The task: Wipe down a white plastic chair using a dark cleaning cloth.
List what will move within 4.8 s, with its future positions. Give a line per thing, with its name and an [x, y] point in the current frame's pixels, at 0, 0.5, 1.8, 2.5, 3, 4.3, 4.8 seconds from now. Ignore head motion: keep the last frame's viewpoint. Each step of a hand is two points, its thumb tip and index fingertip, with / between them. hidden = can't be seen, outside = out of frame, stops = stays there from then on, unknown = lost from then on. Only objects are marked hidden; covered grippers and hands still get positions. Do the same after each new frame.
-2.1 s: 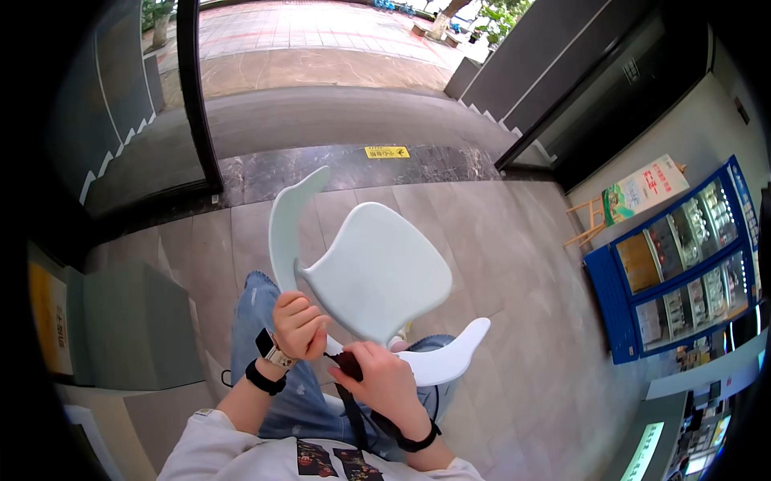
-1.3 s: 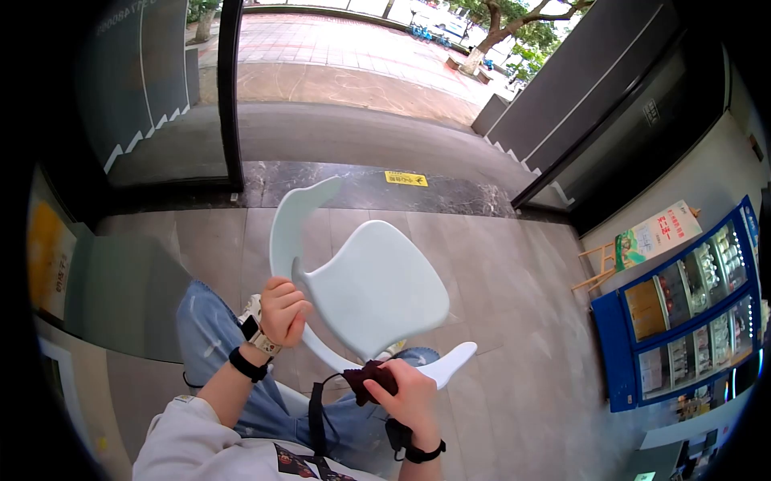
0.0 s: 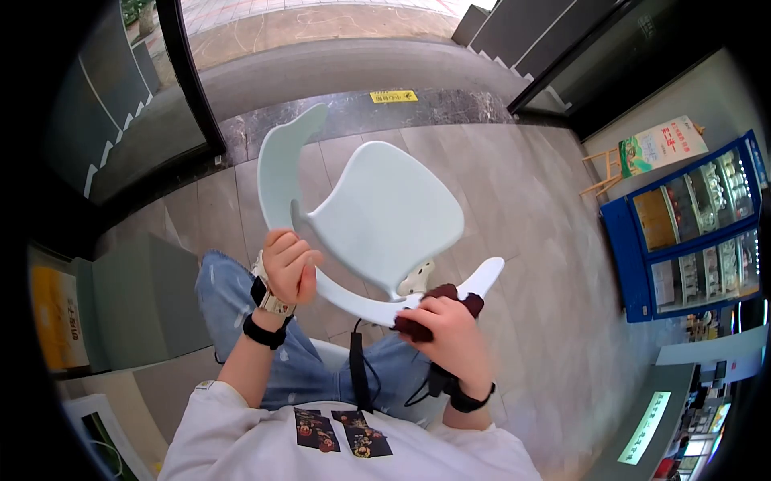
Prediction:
white plastic chair: [379, 226] [370, 233] [369, 194] [370, 211] [380, 202] [383, 215] [387, 218]
dark brown cleaning cloth: [436, 311] [428, 315] [511, 162] [432, 144] [491, 180] [481, 185] [474, 185]
left hand: [312, 261]/[314, 259] [311, 261]/[312, 261] [379, 59]/[351, 92] [351, 78]/[338, 94] [355, 71]/[341, 95] [350, 84]/[339, 107] [344, 81]/[341, 99]
right hand: [408, 336]/[405, 315] [393, 329]/[394, 312] [518, 160]/[517, 153] [370, 125]/[392, 84] [479, 163]/[519, 147] [477, 164]/[499, 154] [452, 156]/[476, 142]

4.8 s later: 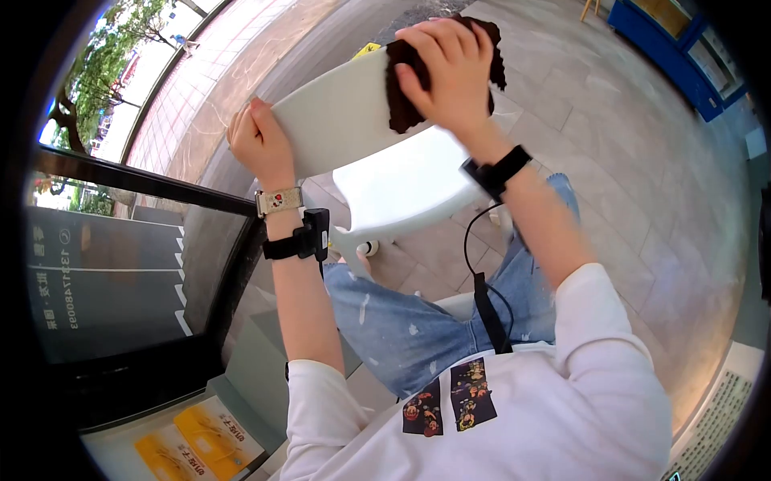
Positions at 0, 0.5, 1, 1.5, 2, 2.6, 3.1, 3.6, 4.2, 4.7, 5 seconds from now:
white plastic chair: [398, 162] [386, 162] [393, 159] [396, 160] [394, 158] [392, 163] [389, 163] [388, 161] [382, 161] [378, 163] [377, 164]
dark brown cleaning cloth: [440, 72] [467, 62] [465, 85] [454, 198] [387, 219] [446, 185] [429, 188] [424, 197] [446, 186] [415, 207] [412, 210]
right hand: [396, 66]/[401, 36] [469, 37]/[462, 20] [426, 99]/[445, 54] [425, 214]/[424, 193] [370, 249]/[357, 230] [408, 200]/[414, 195] [408, 210]/[407, 197] [388, 226]/[386, 212] [430, 201]/[432, 181] [382, 241]/[378, 220] [389, 234]/[384, 215]

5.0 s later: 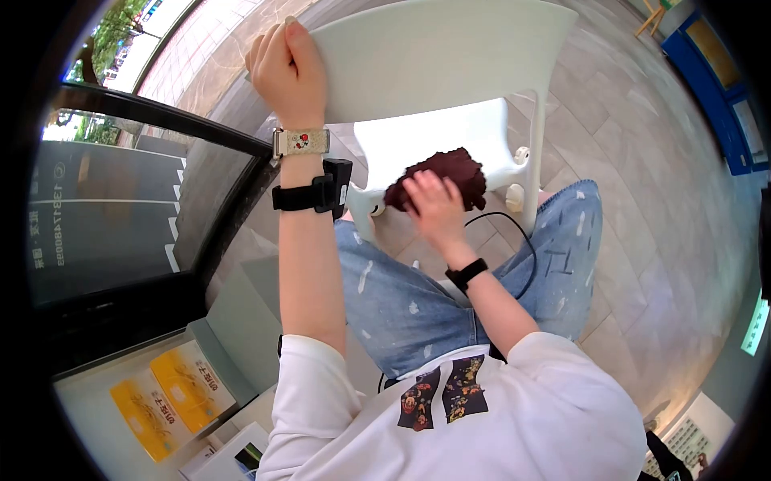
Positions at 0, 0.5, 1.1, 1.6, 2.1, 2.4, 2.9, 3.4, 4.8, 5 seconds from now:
white plastic chair: [428, 124] [430, 125] [434, 124] [435, 123] [438, 124] [432, 125] [433, 124] [437, 125] [457, 146] [440, 145]
dark brown cleaning cloth: [440, 180] [476, 171] [452, 178] [480, 168] [425, 184] [452, 179] [467, 170] [459, 175] [389, 100] [390, 101]
left hand: [295, 23]/[305, 34] [286, 27]/[298, 42] [293, 23]/[305, 41] [290, 27]/[303, 44] [294, 27]/[304, 45] [298, 27]/[306, 41] [292, 28]/[304, 44] [289, 31]/[301, 44] [284, 35]/[292, 28] [362, 109]/[328, 60]
right hand: [410, 202]/[409, 180] [454, 173]/[462, 158] [431, 194]/[432, 173] [458, 173]/[466, 158] [388, 217]/[385, 193] [441, 177]/[445, 160] [448, 171]/[455, 160] [422, 187]/[427, 173] [355, 25]/[380, 16] [356, 26]/[381, 17]

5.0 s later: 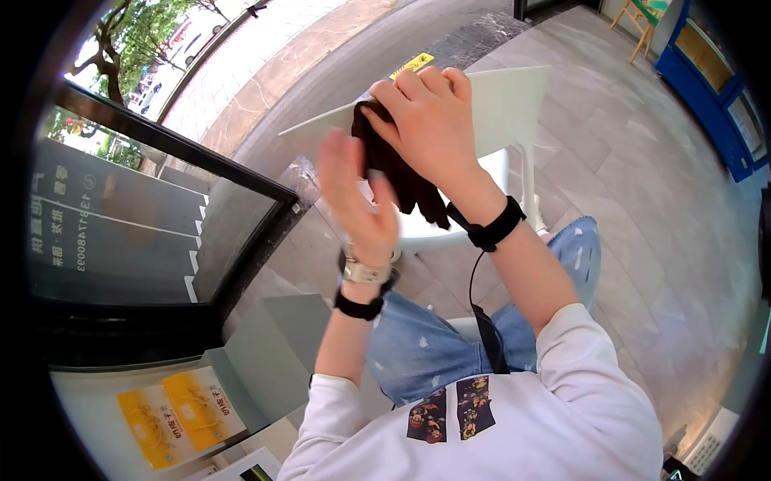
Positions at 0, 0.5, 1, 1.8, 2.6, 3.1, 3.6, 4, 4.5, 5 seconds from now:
white plastic chair: [434, 198] [443, 195] [442, 196] [353, 219] [348, 217] [364, 232] [473, 206] [461, 204] [447, 195] [456, 192]
dark brown cleaning cloth: [395, 166] [367, 158] [336, 171] [330, 178] [300, 160] [305, 172] [292, 179] [316, 145] [304, 155] [297, 181]
left hand: [375, 173]/[350, 137] [361, 147]/[312, 128] [318, 153]/[296, 142] [354, 114]/[350, 122] [263, 129]/[279, 128] [266, 150]/[286, 147] [261, 174]/[277, 160] [299, 154]/[311, 137] [278, 145]/[293, 146] [265, 170]/[291, 170]
right hand: [369, 107]/[386, 100] [365, 113]/[390, 100] [372, 111]/[398, 108] [377, 135]/[386, 115] [354, 112]/[367, 107] [386, 146]/[383, 139] [399, 182]/[403, 170] [392, 147]/[397, 137] [394, 143]/[391, 125] [408, 209]/[398, 183]

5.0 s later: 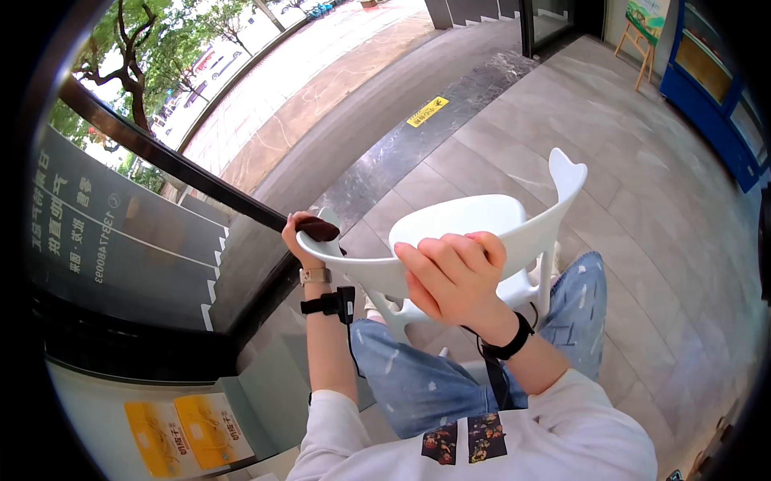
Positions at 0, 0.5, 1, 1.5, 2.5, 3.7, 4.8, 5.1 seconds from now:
white plastic chair: [455, 253] [449, 254] [449, 252] [451, 250] [444, 255] [444, 258] [435, 258] [429, 260]
dark brown cleaning cloth: [318, 230] [317, 228] [316, 228] [337, 269] [345, 269] [388, 307] [389, 295] [361, 283]
left hand: [288, 217]/[312, 219] [288, 220]/[311, 218] [284, 227]/[309, 218] [318, 253]/[308, 240] [329, 255]/[315, 242] [353, 277]/[370, 272] [358, 286]/[378, 279] [345, 290]/[353, 272]

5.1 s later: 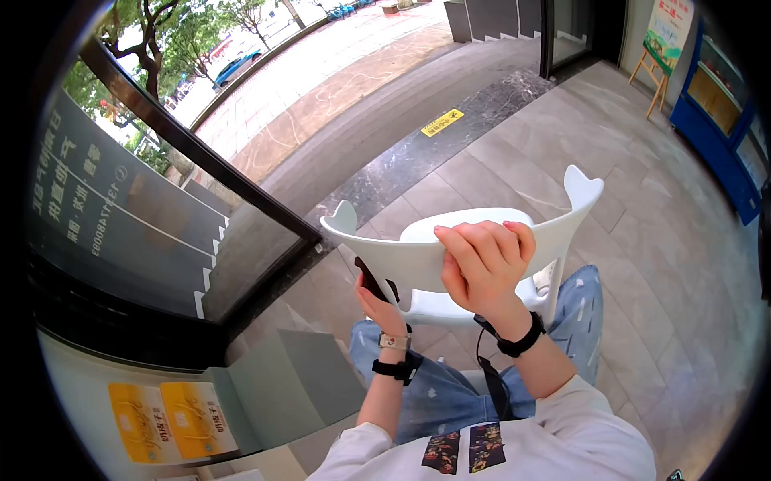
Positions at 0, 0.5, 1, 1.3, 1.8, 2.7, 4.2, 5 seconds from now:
white plastic chair: [465, 260] [454, 258] [469, 261] [480, 264] [470, 265] [469, 257] [466, 245] [470, 242]
dark brown cleaning cloth: [375, 283] [399, 294] [404, 297] [369, 297] [363, 266] [372, 284] [395, 291] [386, 273]
left hand: [358, 288]/[366, 271] [372, 282]/[384, 274] [375, 290]/[388, 290] [341, 293]/[346, 283] [368, 270]/[346, 245] [352, 282]/[364, 265] [405, 285]/[396, 281] [397, 258]/[382, 251]
right hand: [450, 253]/[443, 231] [449, 249]/[440, 225] [450, 249]/[443, 223] [451, 250]/[446, 226] [453, 253]/[444, 228] [450, 241]/[442, 215] [446, 219]/[440, 194] [447, 218]/[443, 194]

